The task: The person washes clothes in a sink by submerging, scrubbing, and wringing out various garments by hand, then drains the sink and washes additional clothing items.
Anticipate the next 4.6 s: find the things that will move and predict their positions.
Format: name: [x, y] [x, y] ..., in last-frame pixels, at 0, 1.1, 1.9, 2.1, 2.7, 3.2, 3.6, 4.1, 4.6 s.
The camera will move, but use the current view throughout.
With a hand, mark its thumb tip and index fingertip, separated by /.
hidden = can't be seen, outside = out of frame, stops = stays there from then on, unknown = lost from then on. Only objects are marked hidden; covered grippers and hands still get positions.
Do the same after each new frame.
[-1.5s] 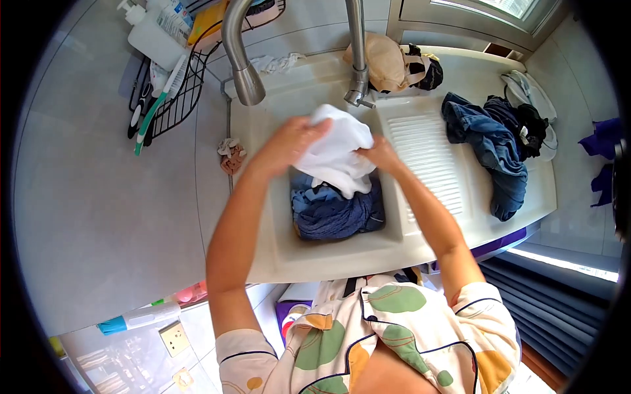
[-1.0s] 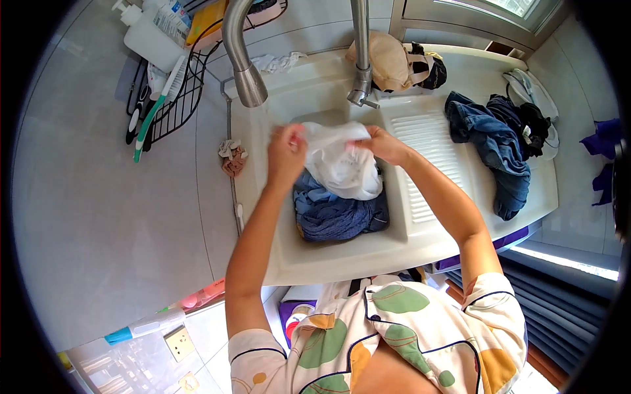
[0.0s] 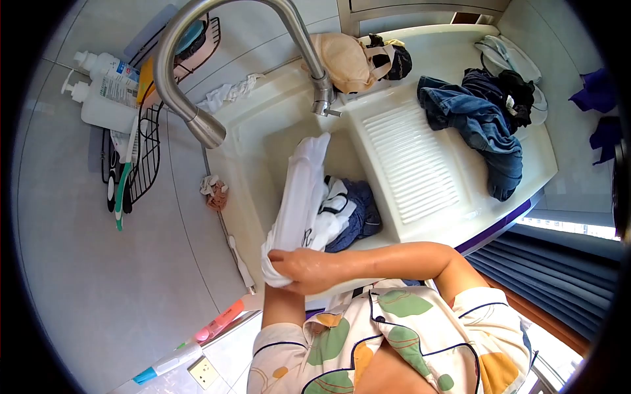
white garment with black trim: [306, 202] [295, 162] [310, 167] [287, 176] [283, 177] [308, 200] [288, 192] [291, 172] [284, 171]
left hand: [316, 171]/[321, 163] [220, 146]/[233, 130] [309, 161]/[308, 157] [274, 143]/[278, 166] [225, 157]/[238, 159] [298, 191]/[308, 180] [233, 196]/[240, 191] [268, 165]/[254, 141] [227, 135]/[226, 137]
right hand: [287, 287]/[275, 275] [345, 157]/[343, 150] [291, 144]/[307, 119] [291, 126]/[291, 131] [334, 184]/[331, 179] [324, 191]/[322, 168] [322, 170]/[305, 165] [290, 184]/[292, 169] [300, 146]/[291, 126]

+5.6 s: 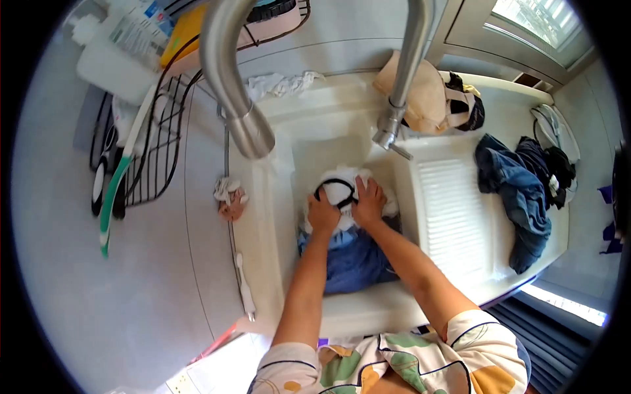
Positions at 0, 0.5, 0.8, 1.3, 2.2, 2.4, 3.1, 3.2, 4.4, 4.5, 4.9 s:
white garment with black trim: [343, 195] [335, 200] [330, 196] [331, 178] [346, 185] [352, 206] [343, 216] [333, 227] [373, 229] [385, 252] [451, 177]
blue patterned pants: [353, 264] [353, 264] [353, 264] [353, 264] [353, 264] [353, 264] [353, 264] [353, 264] [353, 264] [353, 264] [371, 252]
left hand: [331, 206]/[320, 187] [320, 215]/[305, 203] [284, 218]/[256, 182] [271, 209]/[235, 162] [336, 201]/[339, 205] [339, 183]/[344, 187] [300, 231]/[316, 226] [315, 224]/[343, 216] [378, 247]/[382, 234] [386, 267]/[392, 254] [355, 291]/[361, 253]
right hand: [359, 200]/[361, 179] [354, 187]/[360, 175] [393, 126]/[379, 134] [428, 125]/[416, 99] [348, 203]/[353, 191] [362, 215]/[358, 185] [373, 233]/[351, 195] [366, 257]/[339, 221] [373, 203]/[357, 204] [363, 255]/[350, 246] [479, 167]/[464, 163]

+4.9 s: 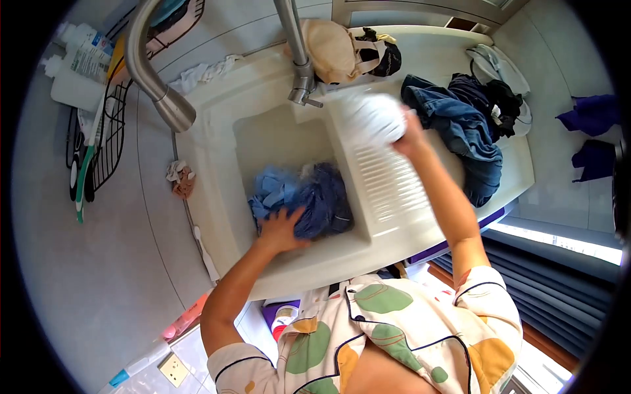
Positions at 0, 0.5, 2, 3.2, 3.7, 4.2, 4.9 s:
white garment with black trim: [373, 118] [436, 62] stops
blue patterned pants: [314, 205] [284, 180] [287, 150] [252, 190] [265, 206] [266, 202] [271, 196]
left hand: [304, 243]/[301, 206] [258, 170]/[268, 146] [293, 200]/[292, 193] [267, 158]/[268, 148] [293, 178]/[291, 170] [288, 193]/[288, 182] [271, 173]/[272, 165]
right hand: [397, 103]/[379, 101] [392, 107]/[387, 90] [319, 200]/[321, 191] [263, 264]/[259, 253] [286, 173]/[278, 170] [271, 224]/[266, 224] [239, 240]/[237, 236]

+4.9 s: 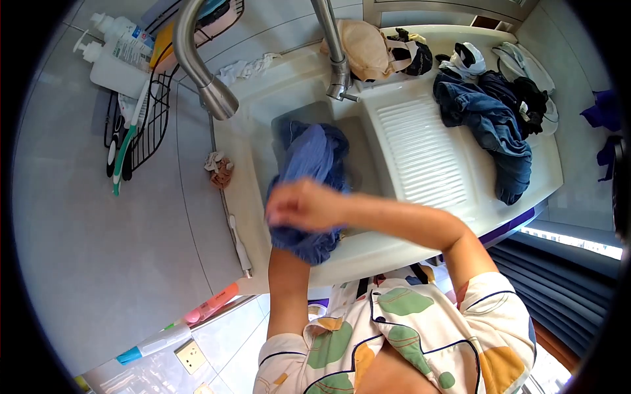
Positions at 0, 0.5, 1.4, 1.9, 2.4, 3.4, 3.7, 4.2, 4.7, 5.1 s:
blue patterned pants: [311, 182] [306, 205] [311, 195] [319, 178] [318, 173] [297, 179] [319, 156] [313, 188] [301, 201] [311, 191]
left hand: [310, 163]/[310, 157] [311, 158]/[311, 153] [318, 164]/[320, 171] [320, 153]/[331, 162] [339, 163]/[346, 157] [108, 134]/[123, 107] [342, 136]/[345, 129] [341, 160]/[339, 147] [322, 172]/[319, 161] [321, 168]/[318, 157]
right hand: [278, 221]/[276, 217] [297, 152]/[294, 145] [348, 80]/[344, 88] [349, 93]/[349, 90] [349, 150]/[336, 145] [381, 124]/[360, 99] [335, 175]/[306, 158] [325, 134]/[323, 132] [310, 162]/[301, 153] [278, 281]/[274, 277]

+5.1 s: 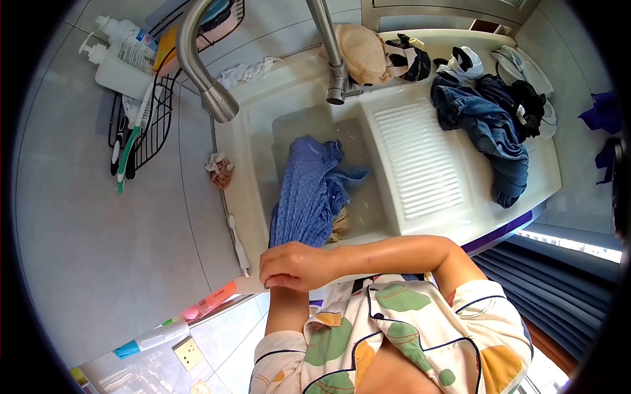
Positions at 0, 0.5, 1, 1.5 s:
blue patterned pants: [308, 192] [304, 184] [317, 176] [259, 148]
left hand: [318, 170]/[316, 159] [313, 168]/[311, 157] [322, 173]/[321, 160] [125, 58]/[134, 44]
right hand: [274, 278]/[270, 274] [300, 215]/[271, 194] [346, 154]/[341, 146] [365, 144]/[359, 139]

